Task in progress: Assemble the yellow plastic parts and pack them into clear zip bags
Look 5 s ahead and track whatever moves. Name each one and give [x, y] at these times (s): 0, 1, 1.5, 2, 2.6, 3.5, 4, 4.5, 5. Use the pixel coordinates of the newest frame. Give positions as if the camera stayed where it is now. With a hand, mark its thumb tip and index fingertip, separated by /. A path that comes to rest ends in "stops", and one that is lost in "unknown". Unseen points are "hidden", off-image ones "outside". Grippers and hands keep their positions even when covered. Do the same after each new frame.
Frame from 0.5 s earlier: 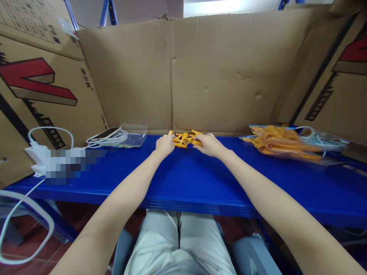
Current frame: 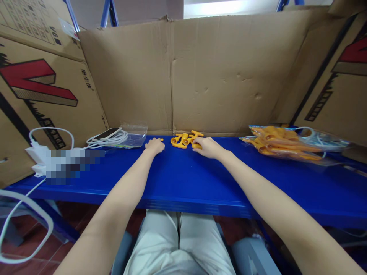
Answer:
yellow T-handle corkscrew: [161, 141] [154, 136] stops
yellow plastic cap: [196, 145] [209, 128] [217, 134] [212, 134] [207, 133] stops
yellow T-handle corkscrew: hidden hidden hidden hidden hidden [189, 129] [186, 120] [176, 132] [176, 136]
left hand: [161, 144]/[161, 141] [152, 143]/[156, 136] [158, 136]/[161, 135] [195, 139]/[199, 137] [196, 139]/[196, 138] [185, 133]/[185, 134] [187, 137]/[188, 135] [176, 138]/[179, 129] [178, 140]/[178, 135]
right hand: [193, 149]/[193, 145] [206, 131]/[207, 129] [215, 132]/[216, 130] [212, 139]/[211, 139] [206, 139]/[204, 137] [205, 140]/[205, 141] [186, 126]/[185, 133] [185, 138]/[186, 136] [189, 138]/[188, 137]

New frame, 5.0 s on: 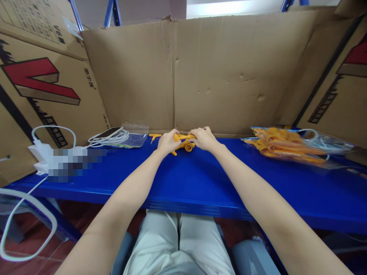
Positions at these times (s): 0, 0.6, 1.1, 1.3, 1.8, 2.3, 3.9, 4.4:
yellow T-handle corkscrew: [177, 137] [179, 139] [179, 138] [179, 138] [179, 139] [170, 134] [158, 128] [162, 129]
yellow plastic cap: [192, 137] [192, 139] [192, 136] [192, 137] [194, 138] [194, 137] hidden [216, 135]
left hand: [179, 141]/[179, 136] [181, 143]/[180, 137] [185, 142]/[182, 140] [183, 143]/[180, 140] [182, 143]/[180, 139] [171, 138]/[174, 135] [161, 135]/[164, 130] [163, 135]/[166, 131]

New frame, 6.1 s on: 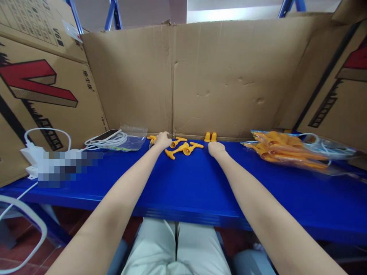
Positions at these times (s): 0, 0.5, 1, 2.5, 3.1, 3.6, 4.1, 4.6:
yellow T-handle corkscrew: [197, 145] [195, 147] [196, 144] [177, 139] stops
yellow plastic cap: [188, 150] [189, 152] [199, 154] [191, 139] stops
left hand: [168, 141]/[169, 135] [177, 142]/[181, 138] [182, 145]/[186, 139] [179, 142]/[180, 137] [179, 144]/[180, 138] stops
right hand: [210, 147]/[208, 145] [187, 146]/[194, 152] [195, 149]/[197, 152] [189, 141]/[187, 138] [191, 142]/[190, 139] stops

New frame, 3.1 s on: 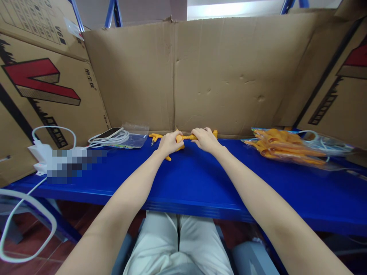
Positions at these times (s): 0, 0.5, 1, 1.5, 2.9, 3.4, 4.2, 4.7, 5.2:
yellow T-handle corkscrew: [179, 138] [180, 139] [179, 138] [179, 138] [162, 130] [159, 129] [154, 127] [159, 132] [160, 134]
yellow plastic cap: [193, 137] [194, 137] [194, 138] [194, 138] [215, 131] [227, 139] [220, 135] stops
left hand: [181, 141]/[181, 135] [181, 142]/[181, 136] [181, 142]/[181, 137] [181, 142]/[181, 137] [163, 137]/[166, 131] unknown
right hand: [192, 139]/[192, 136] [194, 139]/[192, 137] [193, 141]/[192, 138] [193, 141]/[191, 139] [211, 132]/[213, 130] [226, 142]/[226, 143] [217, 141]/[218, 139] unknown

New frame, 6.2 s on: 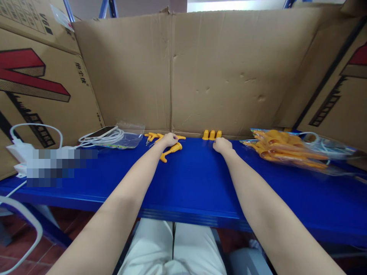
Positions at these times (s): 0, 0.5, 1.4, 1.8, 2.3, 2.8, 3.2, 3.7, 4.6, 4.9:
yellow T-handle corkscrew: [181, 137] [183, 130] [180, 140] [175, 141] [174, 138] stops
yellow plastic cap: [173, 138] [176, 133] [186, 140] [186, 140] [186, 139] [187, 136] [187, 139] [187, 138] [190, 139] [193, 138]
left hand: [176, 142]/[178, 141] [180, 135]/[179, 131] [182, 143]/[184, 139] [177, 144]/[180, 143] [177, 141]/[175, 137] stops
right hand: [215, 144]/[215, 143] [192, 131]/[190, 136] [185, 141]/[183, 142] [180, 144]/[179, 142] [185, 141]/[184, 140] [188, 138]/[186, 136] [187, 141]/[184, 139] [186, 140]/[185, 137] [189, 141]/[189, 139] [192, 140]/[192, 138]

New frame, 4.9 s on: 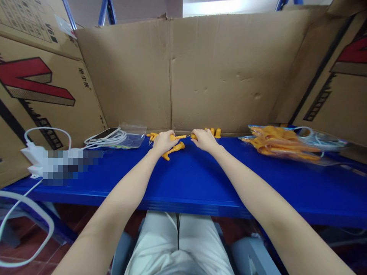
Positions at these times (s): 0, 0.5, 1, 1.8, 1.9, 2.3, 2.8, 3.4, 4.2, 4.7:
yellow T-handle corkscrew: [174, 137] [162, 131] [155, 126] [154, 127] [155, 127] [156, 131] [159, 131] [157, 135] stops
yellow plastic cap: [193, 137] [206, 140] [201, 136] [201, 133] stops
yellow T-handle corkscrew: [166, 156] [166, 156] [166, 156] [166, 156] [166, 156] [166, 156] [166, 156] [166, 154] [172, 136] [172, 137]
yellow plastic cap: [180, 146] [180, 146] [180, 146] [180, 146] [180, 146] [180, 146] [180, 146] [178, 149] [184, 139] [184, 139]
left hand: [178, 140]/[175, 137] [167, 136]/[169, 133] [163, 133]/[161, 126] [155, 135]/[158, 130] [156, 138]/[159, 131] [157, 141]/[160, 133] [158, 142]/[163, 133] [163, 138]/[167, 138] [173, 140]/[175, 131] [173, 141]/[176, 135]
right hand: [192, 139]/[193, 136] [205, 139]/[206, 137] [200, 143]/[200, 143] [197, 142]/[195, 138] [195, 141]/[196, 138] [194, 141]/[193, 142] [193, 142]/[190, 142] [177, 152]/[173, 148] [182, 141]/[181, 136] [183, 141]/[182, 139]

